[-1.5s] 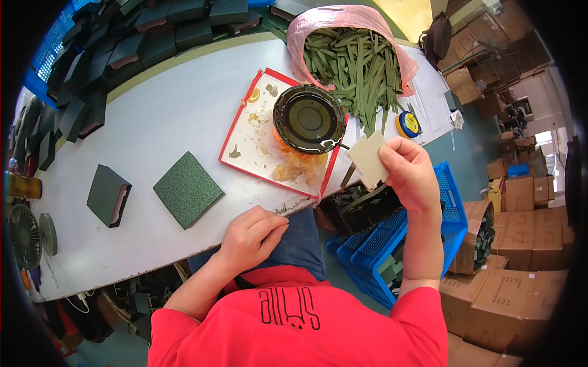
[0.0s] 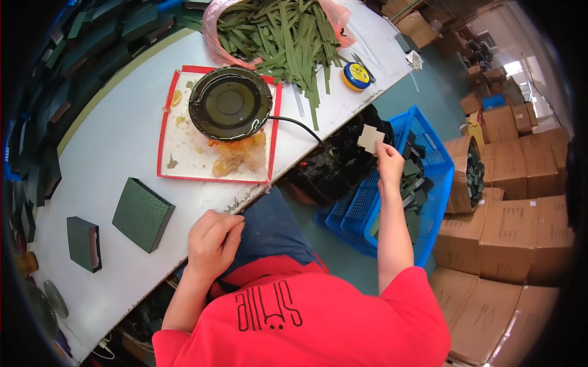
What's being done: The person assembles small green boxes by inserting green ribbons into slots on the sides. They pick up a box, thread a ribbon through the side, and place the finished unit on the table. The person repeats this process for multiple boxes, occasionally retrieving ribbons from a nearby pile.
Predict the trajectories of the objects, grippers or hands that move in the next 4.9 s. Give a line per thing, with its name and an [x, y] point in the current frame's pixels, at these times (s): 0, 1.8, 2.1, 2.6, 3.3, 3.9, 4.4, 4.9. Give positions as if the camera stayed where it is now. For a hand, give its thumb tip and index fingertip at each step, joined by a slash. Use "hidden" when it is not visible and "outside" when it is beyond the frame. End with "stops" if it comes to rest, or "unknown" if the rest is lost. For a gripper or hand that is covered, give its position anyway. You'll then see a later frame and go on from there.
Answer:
beige cardboard piece: [370, 139] [364, 159] hidden hidden hidden hidden hidden hidden
small green box: [143, 215] [143, 215] [143, 215] [143, 215] [158, 218] [167, 216] stops
green ribbon: hidden [394, 231] [388, 221] [302, 214] [285, 170] [264, 133] [259, 130] [272, 141]
left hand: [238, 223]/[239, 219] [351, 174]/[359, 158] [360, 186]/[363, 180] [294, 218]/[293, 214] [176, 247]/[137, 194] [185, 238]/[145, 192] stops
right hand: [377, 143]/[375, 145] [411, 207]/[414, 184] [395, 211]/[399, 189] [305, 217]/[304, 200] [291, 170]/[289, 173] [275, 132]/[275, 140] [263, 131]/[270, 143] [279, 143]/[282, 150]

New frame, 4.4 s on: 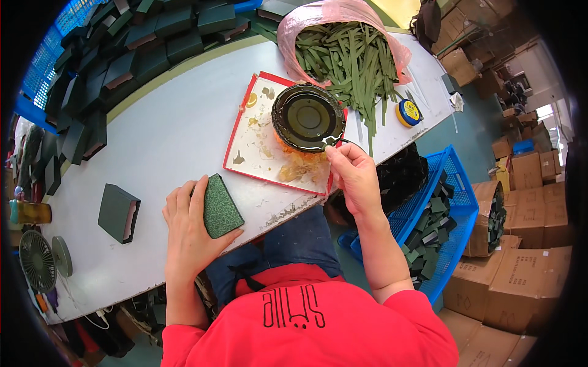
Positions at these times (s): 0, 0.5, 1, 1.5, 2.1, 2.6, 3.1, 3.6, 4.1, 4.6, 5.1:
small green box: [221, 207] [224, 205] [241, 229] [247, 232] [242, 222] [251, 222] [252, 221] [259, 236] [228, 233] [253, 235] [253, 236]
green ribbon: [331, 147] [343, 159] [269, 246] [281, 244] [281, 228] [290, 229] [289, 228] [305, 235] [308, 217] [312, 216] [314, 214]
left hand: [232, 231]/[205, 179] [236, 230]/[206, 177] [259, 257]/[240, 189] [261, 261]/[247, 193] [255, 247]/[236, 186] [264, 247]/[246, 184] [263, 245]/[246, 186] [267, 260]/[255, 196] [242, 262]/[218, 199] [262, 261]/[249, 201] [262, 263]/[250, 202]
right hand: [331, 148]/[334, 159] [345, 161]/[345, 168] [273, 246]/[278, 247] [271, 250]/[281, 251] [306, 216]/[299, 220] [294, 236]/[302, 238] [302, 220]/[301, 194] [320, 219]/[294, 221] [364, 179]/[351, 173] [338, 151]/[330, 159] [335, 150]/[335, 158]

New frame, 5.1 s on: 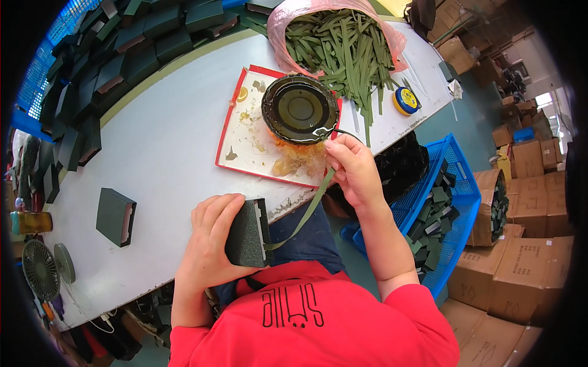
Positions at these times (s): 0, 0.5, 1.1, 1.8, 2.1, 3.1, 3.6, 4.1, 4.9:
small green box: [248, 234] [252, 237] [255, 244] [251, 241] [261, 240] [181, 207] [180, 200] [192, 207] [204, 211]
green ribbon: [311, 209] [307, 247] [305, 255] [286, 244] [285, 251] [152, 152] [170, 182] [194, 217] [207, 224]
green ribbon: hidden hidden hidden hidden [366, 130] [369, 134] [368, 138] [338, 170] [326, 144]
left hand: [259, 261]/[243, 199] [261, 262]/[252, 197] [263, 265]/[259, 205] [259, 261]/[254, 205] [262, 260]/[263, 207] [153, 205]/[149, 210] [197, 230]/[186, 225] [211, 230]/[193, 187] [223, 234]/[195, 180]
right hand: [329, 142]/[330, 150] [301, 206]/[301, 208] [278, 222]/[291, 228] [278, 216]/[273, 223] [273, 219]/[279, 223] [373, 139]/[372, 135] [376, 146]/[371, 135] [346, 166]/[328, 171] [329, 145]/[323, 157]

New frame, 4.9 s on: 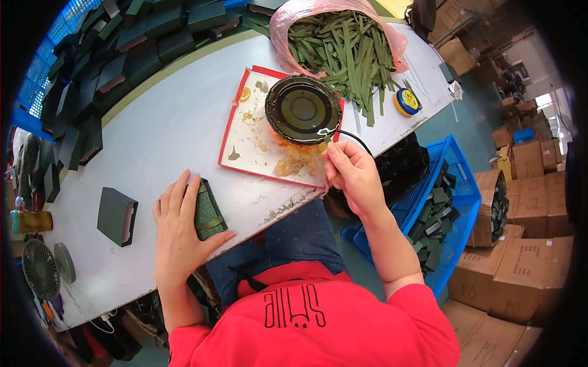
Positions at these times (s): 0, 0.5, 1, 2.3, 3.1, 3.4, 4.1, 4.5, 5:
small green box: [207, 211] [208, 211] [228, 219] [232, 220] [233, 236] [230, 232] [241, 230] [240, 230] [249, 238]
green ribbon: [210, 224] [211, 223] [221, 240] [225, 241] [225, 257] [222, 251] [234, 251] [232, 250] [238, 259]
green ribbon: [329, 144] [327, 141] [280, 223] [271, 225] [312, 211] [309, 208] [304, 203] [307, 206] [289, 248]
left hand: [225, 234]/[198, 179] [221, 236]/[196, 179] [247, 248]/[227, 180] [248, 248]/[236, 182] [248, 265]/[231, 201] [245, 261]/[228, 198] [254, 260]/[241, 193] [252, 260]/[238, 194] [264, 268]/[252, 194]
right hand: [332, 145]/[325, 157] [330, 141]/[328, 154] [288, 224]/[288, 231] [294, 214]/[285, 204] [354, 183]/[338, 173] [360, 163]/[350, 165] [328, 141]/[327, 150] [331, 149]/[329, 158] [278, 221]/[283, 224]

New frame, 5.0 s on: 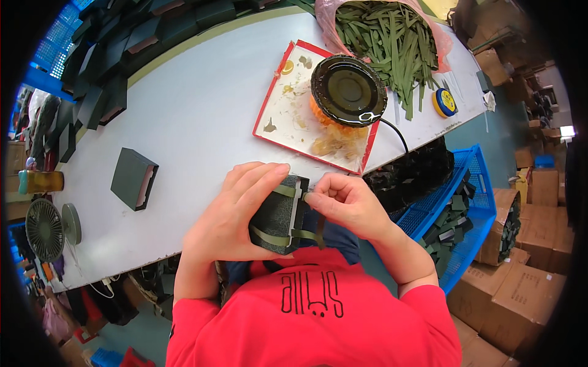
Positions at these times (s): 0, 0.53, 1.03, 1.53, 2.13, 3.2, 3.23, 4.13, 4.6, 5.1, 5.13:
small green box: [279, 215] [284, 224] [277, 215] [290, 228] [169, 202] [108, 240] stops
small green box: [134, 179] [134, 179] [134, 179] [134, 179] [134, 179] [169, 155] [171, 154] [224, 171] [234, 174] stops
green ribbon: [265, 236] [273, 244] [265, 237] [281, 245] [165, 222] [107, 235] stops
green ribbon: [320, 230] [317, 234] [313, 211] [309, 234] [227, 168] [108, 182] stops
green ribbon: hidden hidden hidden hidden hidden [398, 99] [397, 98] [420, 110] [434, 175] [373, 134] [372, 133]
left hand: [286, 248]/[290, 168] [287, 251]/[299, 182] [280, 242]/[287, 173] [290, 249]/[306, 186] [194, 224]/[151, 176] [180, 178]/[157, 138] [183, 178]/[160, 137] [236, 198]/[220, 144] [238, 197]/[226, 142] stops
right hand: [311, 200]/[314, 204] [304, 201]/[317, 209] [369, 164]/[357, 157] [307, 205]/[314, 201] [347, 182]/[335, 186] [402, 96]/[409, 101] [401, 96]/[408, 102] [430, 111]/[425, 97] [465, 175]/[461, 166] [377, 138]/[371, 140] [377, 137]/[371, 139]

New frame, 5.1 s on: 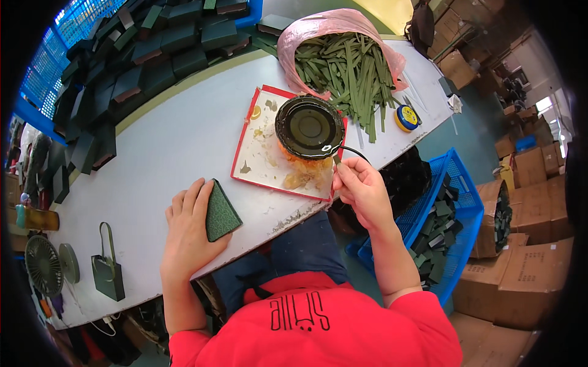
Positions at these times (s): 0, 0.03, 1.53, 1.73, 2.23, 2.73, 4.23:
small green box: [221, 212] [221, 212] [250, 232] [253, 233] [258, 235] [287, 231] [241, 238]
green ribbon: [337, 162] [336, 162] [276, 248] [276, 253] [282, 253] hidden [304, 225]
left hand: [222, 235]/[208, 183] [222, 235]/[208, 183] [260, 257]/[249, 196] [261, 258]/[253, 197] [259, 254]/[259, 201] [279, 253]/[275, 198] [252, 263]/[233, 208]
right hand: [341, 166]/[337, 168] [341, 164]/[336, 167] [278, 250]/[289, 252] [277, 252]/[289, 254] [284, 247]/[285, 248] [316, 231]/[320, 227] [369, 178]/[358, 169]

